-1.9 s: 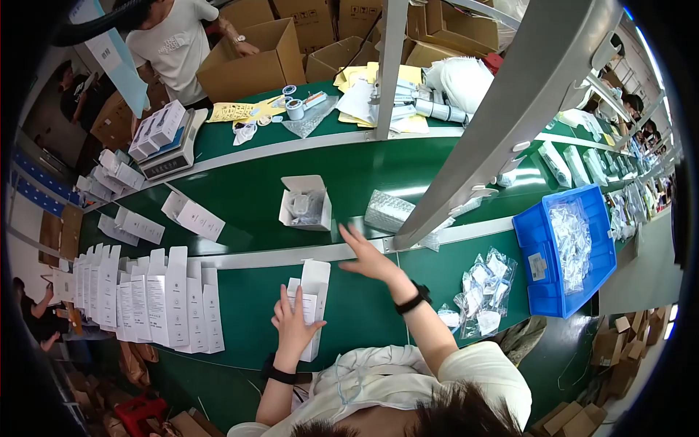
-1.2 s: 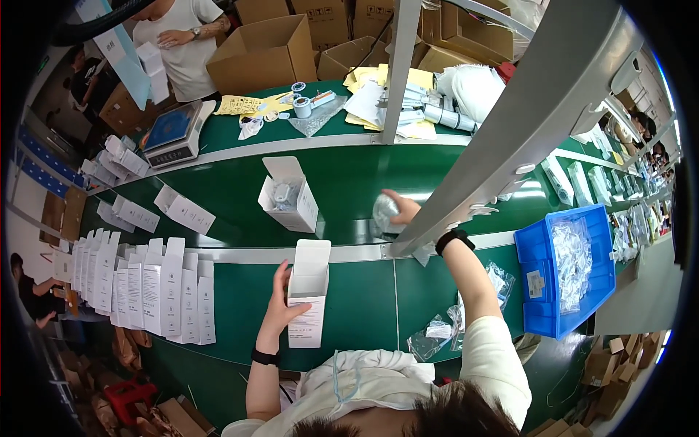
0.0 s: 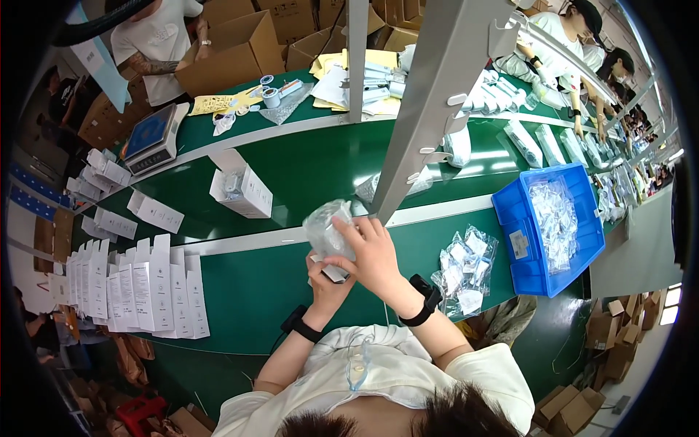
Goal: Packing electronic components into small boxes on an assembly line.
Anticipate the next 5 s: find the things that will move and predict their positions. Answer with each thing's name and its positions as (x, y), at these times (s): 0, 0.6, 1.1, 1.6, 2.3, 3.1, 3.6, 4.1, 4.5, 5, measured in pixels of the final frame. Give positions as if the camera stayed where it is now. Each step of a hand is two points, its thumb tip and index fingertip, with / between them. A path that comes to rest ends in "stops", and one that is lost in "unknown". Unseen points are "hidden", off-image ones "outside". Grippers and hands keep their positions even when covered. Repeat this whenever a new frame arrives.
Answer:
small white carton: (331, 271) (312, 272) (339, 286) (335, 280) (325, 298) (294, 190) (250, 179) stops
small white carton: hidden hidden hidden hidden hidden (178, 273) (292, 290) (312, 300) (302, 301) (314, 277)
bubble-wrapped device: (330, 227) (318, 273) (346, 285) (336, 271) hidden hidden hidden hidden hidden hidden
bubble-wrapped device: (377, 188) (410, 196) (431, 223) (431, 223) (431, 223) (431, 223) (431, 223) (425, 217) (429, 218) (413, 240)
small clear accessory bag: hidden hidden (474, 245) (412, 247) (337, 281) (307, 186) hidden hidden hidden hidden
left hand: (352, 266)/(320, 258) (326, 294)/(291, 280) (352, 303)/(319, 286) (326, 277)/(321, 273) (326, 271)/(322, 270) (193, 305)/(167, 279) (302, 310)/(280, 281) (320, 293)/(301, 265) (309, 296)/(289, 265) (321, 288)/(304, 258)
right hand: (336, 248)/(349, 225) (410, 203)/(403, 195) (480, 243)/(485, 228) (429, 247)/(428, 232) (358, 308)/(342, 295) (298, 223)/(318, 181) (324, 256)/(315, 232) (441, 240)/(442, 207) (453, 238)/(454, 205) (428, 236)/(427, 209)

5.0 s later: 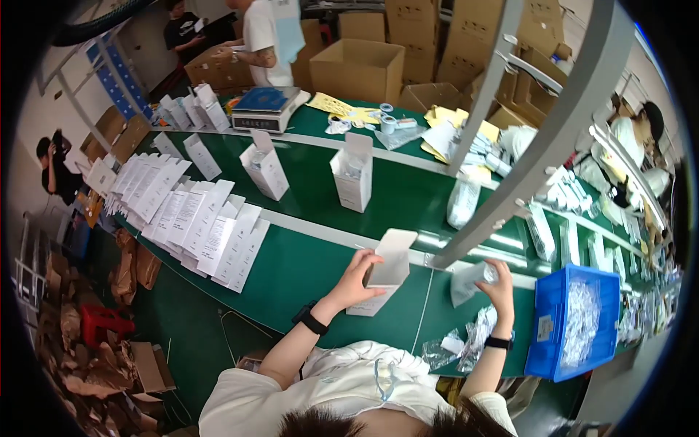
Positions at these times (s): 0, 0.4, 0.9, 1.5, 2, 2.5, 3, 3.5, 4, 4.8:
small white carton: (382, 279) (381, 273) (378, 297) (380, 288) (374, 262) (373, 263) (370, 268) (367, 267) (368, 264) (375, 263)
bubble-wrapped device: (472, 281) (459, 273) (408, 261) (391, 264) (375, 262) (373, 259) hidden hidden hidden hidden
small clear accessory bag: hidden hidden hidden hidden (488, 323) (484, 297) (379, 260) (370, 265) (370, 261) (373, 265)
left hand: (382, 291)/(382, 259) (378, 285)/(359, 259) (389, 289)/(361, 272) (397, 296)/(375, 282) (376, 283)/(358, 263) (367, 271)/(363, 267) (364, 263)/(359, 258) (362, 263)/(358, 258) (363, 262)/(360, 258) (365, 266)/(361, 263)
right hand: (480, 285)/(488, 262) (474, 275)/(494, 257) (435, 247)/(458, 238) (391, 253)/(408, 238) (479, 327)/(491, 316) (496, 299)/(501, 293) (392, 264)/(393, 247) (379, 269)/(372, 264) (377, 279)/(372, 269) (383, 283)/(403, 247)

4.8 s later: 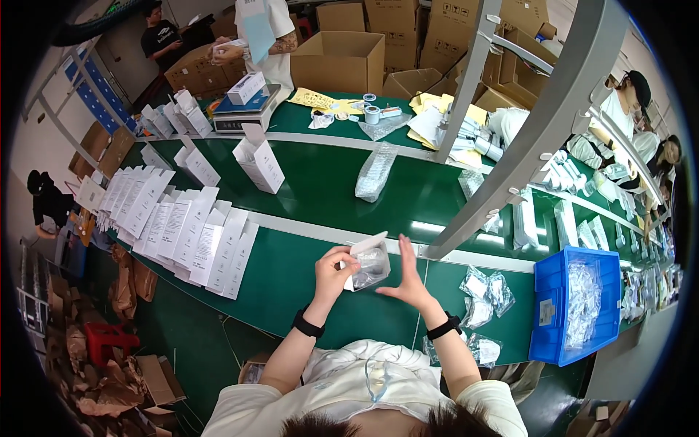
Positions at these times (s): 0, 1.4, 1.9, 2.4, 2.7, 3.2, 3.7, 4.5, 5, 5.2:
small white carton: (368, 264) (382, 172) stops
small white carton: hidden hidden (190, 219) (368, 299) (367, 308) (395, 303) (399, 280) (391, 260) stops
bubble-wrapped device: (375, 172) (409, 273) (439, 288) (431, 281) (434, 295) (448, 266) (423, 260) (389, 260) hidden hidden
bubble-wrapped device: (474, 190) (472, 205) (504, 279) (510, 286) stops
small clear accessory bag: hidden hidden hidden hidden hidden hidden (490, 279) (451, 264) (386, 268) (388, 263)
left hand: (360, 264)/(356, 262) (414, 308)/(403, 280) (194, 232)/(181, 205) (355, 311)/(360, 284) (376, 301)/(385, 269) (398, 304)/(394, 268) (415, 288)/(403, 271) (377, 263)/(373, 257) (358, 255)/(353, 243) (270, 235)/(249, 208)
right hand: (380, 280)/(398, 243) (476, 225)/(481, 210) (500, 295)/(517, 282) (423, 289)/(437, 262) (430, 292)/(442, 262) (472, 259)/(487, 254) (431, 253)/(452, 238) (461, 262)/(467, 249) (385, 293)/(382, 272) (398, 280)/(423, 236)

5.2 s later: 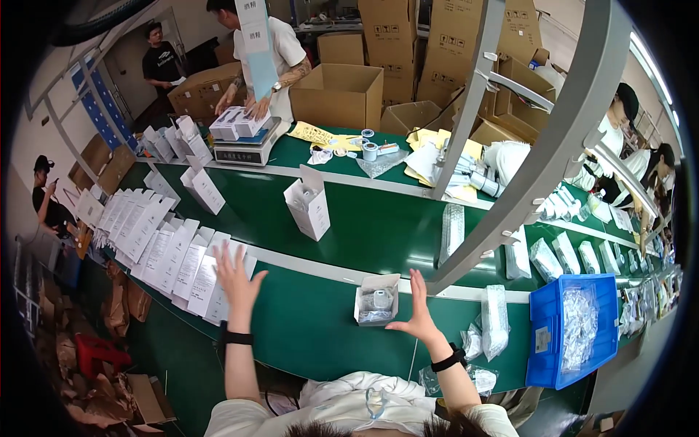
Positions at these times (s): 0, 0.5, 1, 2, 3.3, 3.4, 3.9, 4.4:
small white carton: (377, 302) (376, 209) (369, 211) stops
small white carton: hidden (286, 299) (338, 319) (385, 310) (404, 334) (403, 337) (402, 335) (383, 322)
bubble-wrapped device: (451, 233) (451, 233) (451, 233) (442, 284) (459, 295) (447, 295) (416, 301) (386, 328)
small clear accessory bag: (377, 303) (375, 210) hidden hidden hidden hidden hidden hidden
left hand: (260, 273)/(238, 246) (292, 316)/(281, 280) (347, 319)/(339, 287) (397, 324)/(382, 301) (409, 337)/(388, 309) (411, 338)/(391, 310) (416, 344)/(396, 323) (385, 346)/(363, 324)
right hand: (386, 318)/(411, 276) (368, 232)/(400, 203) (465, 265)/(468, 249) (443, 290)/(482, 286) (468, 305)/(491, 299) (456, 308)/(483, 302) (426, 328)/(437, 309) (481, 342)/(495, 328)

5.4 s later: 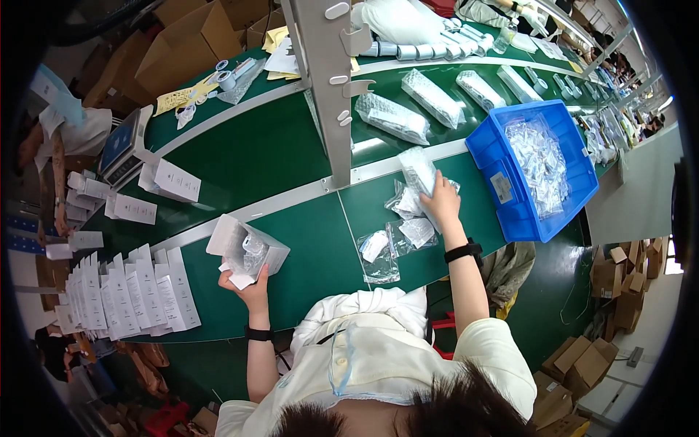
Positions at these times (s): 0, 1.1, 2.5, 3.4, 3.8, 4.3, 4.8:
small white carton: (248, 252) (312, 222) (192, 217) (189, 223) stops
small white carton: hidden hidden (158, 288) (230, 309) (242, 288) (256, 247) (255, 250)
bubble-wrapped device: (424, 184) (459, 194) stops
bubble-wrapped device: (253, 251) (321, 226) hidden hidden hidden hidden hidden
bubble-wrapped device: (326, 143) (326, 143) (326, 143) (214, 206) (189, 252) (228, 268) (209, 277)
small clear accessory bag: (406, 201) (421, 197) (191, 222) hidden hidden hidden hidden
small clear accessory bag: hidden hidden (410, 203) (410, 203) (410, 203) (410, 203) (361, 200)
left hand: (265, 266)/(232, 269) (327, 246)/(305, 227) (183, 307)/(146, 289) (243, 298)/(222, 280) (269, 283)/(233, 272) (286, 260)/(246, 256) (261, 250)/(253, 250)
right hand: (433, 191)/(446, 172) (425, 202)/(422, 189) (208, 239)/(203, 190) (262, 185)/(270, 149) (253, 229)/(273, 195) (382, 206)/(371, 189) (362, 203)/(370, 178)

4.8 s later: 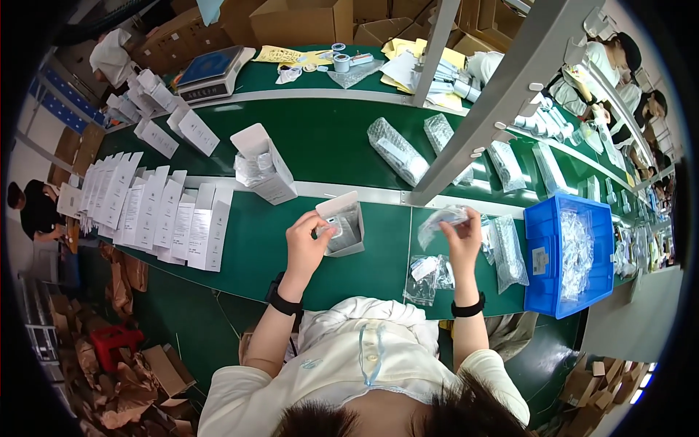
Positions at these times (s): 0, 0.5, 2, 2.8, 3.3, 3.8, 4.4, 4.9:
small white carton: (342, 227) (334, 230) (252, 160) stops
stack of flat white cartons: (153, 213) (153, 213) (153, 213) (154, 199) (156, 215) (152, 218) (148, 208) (148, 208)
bubble-wrapped device: (398, 152) (398, 152) (398, 152) (398, 152) (398, 152) (398, 152) (307, 134) (350, 193)
bubble-wrapped device: (444, 142) (444, 142) (444, 142) (444, 142) (444, 142) (444, 142) (444, 142) (350, 113)
small clear accessory bag: (441, 224) (339, 233) hidden hidden hidden hidden hidden hidden
left hand: (334, 230)/(326, 227) (332, 226)/(325, 222) (171, 275)/(158, 268) (115, 226)/(119, 220) (119, 240)/(124, 235) (113, 246)/(112, 246) (160, 258)/(153, 254) (271, 243)/(269, 231)
right hand: (440, 228)/(456, 210) (353, 249)/(350, 219) (305, 206)/(314, 186) (237, 237)/(247, 227) (235, 246)/(244, 237) (240, 247)/(257, 233) (317, 162)/(322, 130) (356, 151)/(365, 123)

